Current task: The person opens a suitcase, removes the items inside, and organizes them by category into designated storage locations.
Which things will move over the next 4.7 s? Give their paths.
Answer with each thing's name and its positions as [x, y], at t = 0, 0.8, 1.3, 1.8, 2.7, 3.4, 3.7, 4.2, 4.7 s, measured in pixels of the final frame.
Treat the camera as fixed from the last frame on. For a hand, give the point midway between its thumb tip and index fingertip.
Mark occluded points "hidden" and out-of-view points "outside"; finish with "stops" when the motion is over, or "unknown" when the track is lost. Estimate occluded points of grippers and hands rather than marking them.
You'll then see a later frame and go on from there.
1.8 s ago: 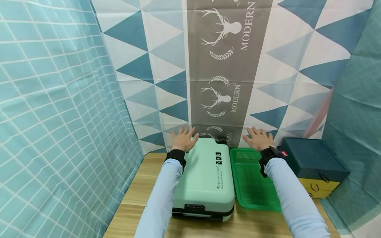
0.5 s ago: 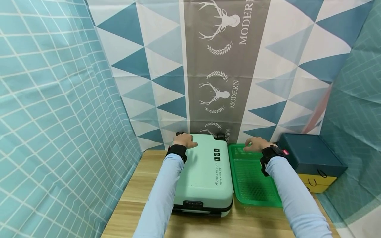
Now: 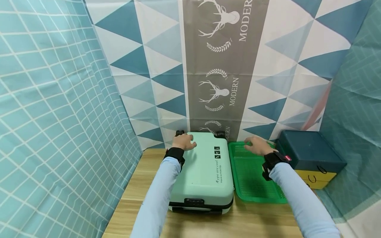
mint green hard-shell suitcase: [202, 171] [202, 171] [202, 171] [202, 171] [202, 171] [202, 171] [195, 162] stops
left hand: [191, 143] [203, 175] [205, 189] [203, 189] stops
right hand: [242, 147] [216, 185] [215, 191] [213, 191] [231, 188] [228, 190] [229, 190] [228, 186] [229, 189]

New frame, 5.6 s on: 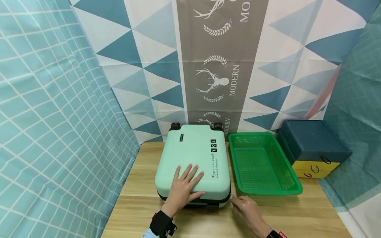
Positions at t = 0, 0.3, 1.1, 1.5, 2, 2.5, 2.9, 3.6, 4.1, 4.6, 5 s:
left hand: [201, 185] [201, 185] [201, 184] [201, 183] [197, 201] [204, 210] [201, 211] [198, 209] [192, 209] [180, 208] [172, 207]
right hand: [229, 204] [228, 208] [215, 216] [202, 214] [201, 211] [201, 213] [202, 213] [200, 186] stops

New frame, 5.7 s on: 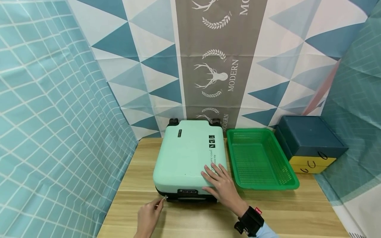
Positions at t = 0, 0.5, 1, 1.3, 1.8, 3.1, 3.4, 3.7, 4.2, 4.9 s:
mint green hard-shell suitcase: [192, 160] [191, 160] [192, 160] [192, 160] [191, 161] [189, 166] [189, 166] [187, 166] [182, 166] [183, 165]
left hand: [159, 203] [152, 202] [147, 195] [147, 191] [148, 185] [153, 208] [153, 208] [156, 213] [164, 217] [169, 217]
right hand: [199, 182] [199, 183] [199, 183] [199, 183] [199, 183] [202, 182] [197, 183] [200, 180] [197, 178] [176, 192]

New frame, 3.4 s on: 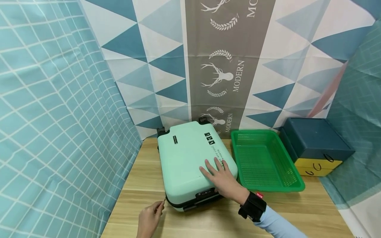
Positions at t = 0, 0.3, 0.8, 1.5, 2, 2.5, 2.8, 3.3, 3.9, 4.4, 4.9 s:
left hand: [159, 206] [162, 210] [170, 214] [175, 214] [182, 213] [186, 213] [196, 209] [208, 206] [209, 204] [205, 202] [195, 200]
right hand: [204, 180] [207, 178] [204, 176] [184, 189] [186, 185] [184, 182] [192, 181] [204, 180] stops

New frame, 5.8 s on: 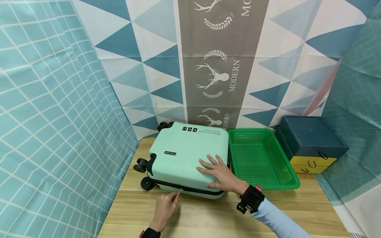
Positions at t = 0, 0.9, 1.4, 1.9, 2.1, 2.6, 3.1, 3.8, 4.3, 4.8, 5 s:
left hand: [175, 198] [162, 194] [152, 191] [147, 190] [146, 190] [152, 200] [159, 204] [168, 208] [173, 209] [176, 210] [181, 210]

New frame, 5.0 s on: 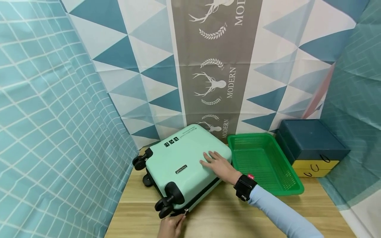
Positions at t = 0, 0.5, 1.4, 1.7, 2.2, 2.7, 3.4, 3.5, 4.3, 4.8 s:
left hand: [183, 220] [189, 218] [189, 219] [195, 215] [204, 212] [204, 212] [202, 217] [201, 220] [198, 220] [192, 217]
right hand: [204, 167] [195, 178] [174, 200] [181, 199] [182, 185] [178, 184] [184, 183] [185, 183] [190, 184] [192, 184]

